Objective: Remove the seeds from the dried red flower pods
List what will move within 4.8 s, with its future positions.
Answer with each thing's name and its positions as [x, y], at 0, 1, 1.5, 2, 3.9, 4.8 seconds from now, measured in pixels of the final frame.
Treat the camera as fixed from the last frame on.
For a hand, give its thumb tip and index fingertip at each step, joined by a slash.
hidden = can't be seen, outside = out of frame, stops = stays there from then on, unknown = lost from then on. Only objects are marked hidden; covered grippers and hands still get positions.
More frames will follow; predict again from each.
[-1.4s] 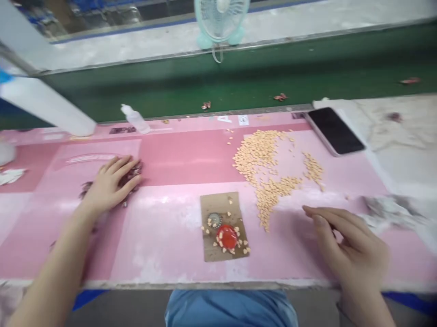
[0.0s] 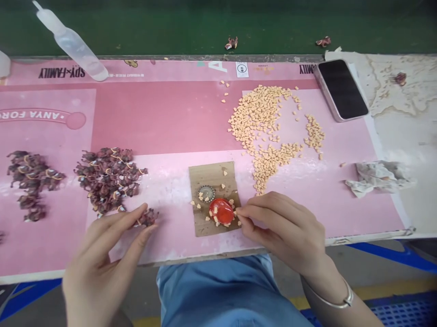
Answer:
dark red pod-like figure: [147, 218] [177, 273] [199, 305] [204, 300] [178, 56] hidden
small beige seed-like piece: [235, 213] hidden hidden [212, 285] hidden hidden
left hand: [145, 221]/[142, 207] [182, 306]/[182, 283] [189, 276]/[195, 276] [201, 276]/[204, 276] [184, 52]/[177, 44] unknown

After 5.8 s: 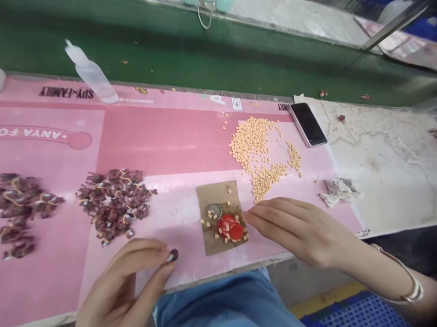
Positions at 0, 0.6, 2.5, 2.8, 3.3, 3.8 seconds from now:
dark red pod-like figure: [172, 256] [190, 276] [216, 282] [227, 279] [187, 138] [169, 75]
small beige seed-like piece: hidden hidden [219, 277] [232, 275] hidden hidden
left hand: [167, 263]/[173, 265] [175, 277]/[183, 281] [205, 273]/[194, 277] [216, 272]/[205, 281] unknown
right hand: [267, 225]/[240, 219] [265, 233]/[244, 227] [245, 275]/[209, 271] [251, 285]/[224, 278] [301, 212]/[292, 204] [325, 212]/[312, 207]

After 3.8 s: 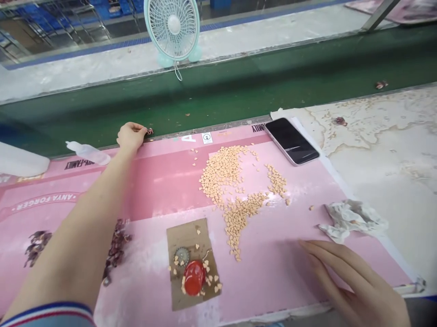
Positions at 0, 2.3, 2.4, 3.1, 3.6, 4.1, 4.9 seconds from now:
dark red pod-like figure: [148, 133] [182, 151] stops
small beige seed-like piece: hidden [224, 316] outside outside outside outside outside
left hand: [155, 124]/[147, 119] outside outside outside outside outside outside
right hand: [313, 259]/[298, 250] [229, 300]/[222, 313] outside outside outside [206, 320]/outside [197, 319]/outside

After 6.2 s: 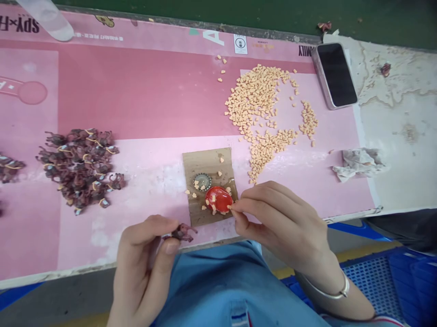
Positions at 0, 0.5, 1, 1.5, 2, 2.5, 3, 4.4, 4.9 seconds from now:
dark red pod-like figure: [181, 233] [203, 246] [204, 254] [208, 257] [212, 266] [213, 249] outside outside outside
small beige seed-like piece: [230, 207] [236, 204] [241, 207] [236, 220] [223, 263] [223, 246] hidden hidden hidden
left hand: [165, 236]/[168, 222] [188, 228]/[195, 236] [190, 235]/[176, 250] [195, 236]/[185, 253] [200, 238]/[190, 258] [199, 234]/[212, 242] outside/[147, 1] [78, 139]/[78, 132] unknown
right hand: [240, 200]/[232, 214] [246, 197]/[242, 210] [249, 198]/[244, 219] [243, 208]/[239, 228] [226, 241]/[226, 266] [228, 251]/[216, 260] [305, 184]/[292, 180] [266, 189]/[254, 189] [266, 190]/[257, 188]

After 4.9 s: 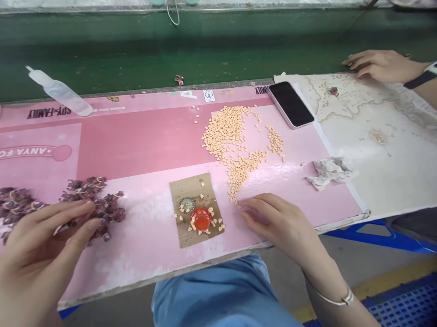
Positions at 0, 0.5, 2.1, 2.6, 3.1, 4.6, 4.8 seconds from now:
dark red pod-like figure: hidden [98, 241] [197, 292] [195, 278] hidden [185, 262] [186, 267]
small beige seed-like piece: hidden [238, 202] hidden [211, 270] [205, 260] [209, 225] [197, 269]
right hand: [245, 207]/[238, 206] [254, 205]/[244, 212] [243, 224]/[239, 239] [222, 267]/[211, 270] [210, 252]/[205, 262] [217, 220]/[209, 233] [201, 251]/[196, 273]

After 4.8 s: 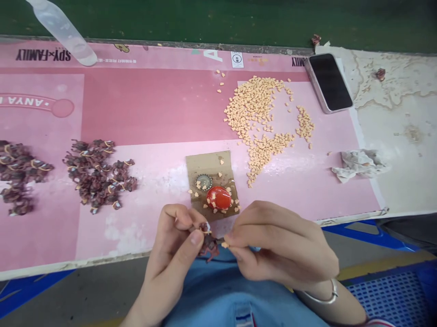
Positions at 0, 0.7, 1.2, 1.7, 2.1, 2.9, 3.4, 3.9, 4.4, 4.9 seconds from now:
dark red pod-like figure: [208, 242] [211, 231] [136, 14] outside stops
dark red pod-like figure: hidden hidden hidden hidden hidden [122, 205] [207, 256] hidden hidden hidden
small beige seed-like piece: [225, 244] [218, 228] hidden hidden hidden hidden hidden hidden hidden hidden
small beige seed-like piece: hidden hidden hidden hidden hidden [249, 178] [244, 205] [236, 248] [227, 237] [229, 224]
left hand: [197, 225]/[190, 229] [198, 229]/[205, 216] [108, 9]/[122, 28] [122, 53]/[128, 58] [100, 148]/[102, 151] [104, 210]/[119, 196] [248, 256]/[227, 225] [227, 243]/[229, 251] [214, 239]/[218, 240] [210, 250]/[211, 237]
right hand: [227, 227]/[224, 248] [223, 236]/[207, 227] [286, 211]/[269, 198] [294, 197]/[282, 190] [283, 182]/[272, 184] [261, 183]/[251, 193] [248, 254]/[228, 257] [248, 238]/[231, 244] [239, 230]/[225, 233] [239, 214]/[231, 226]

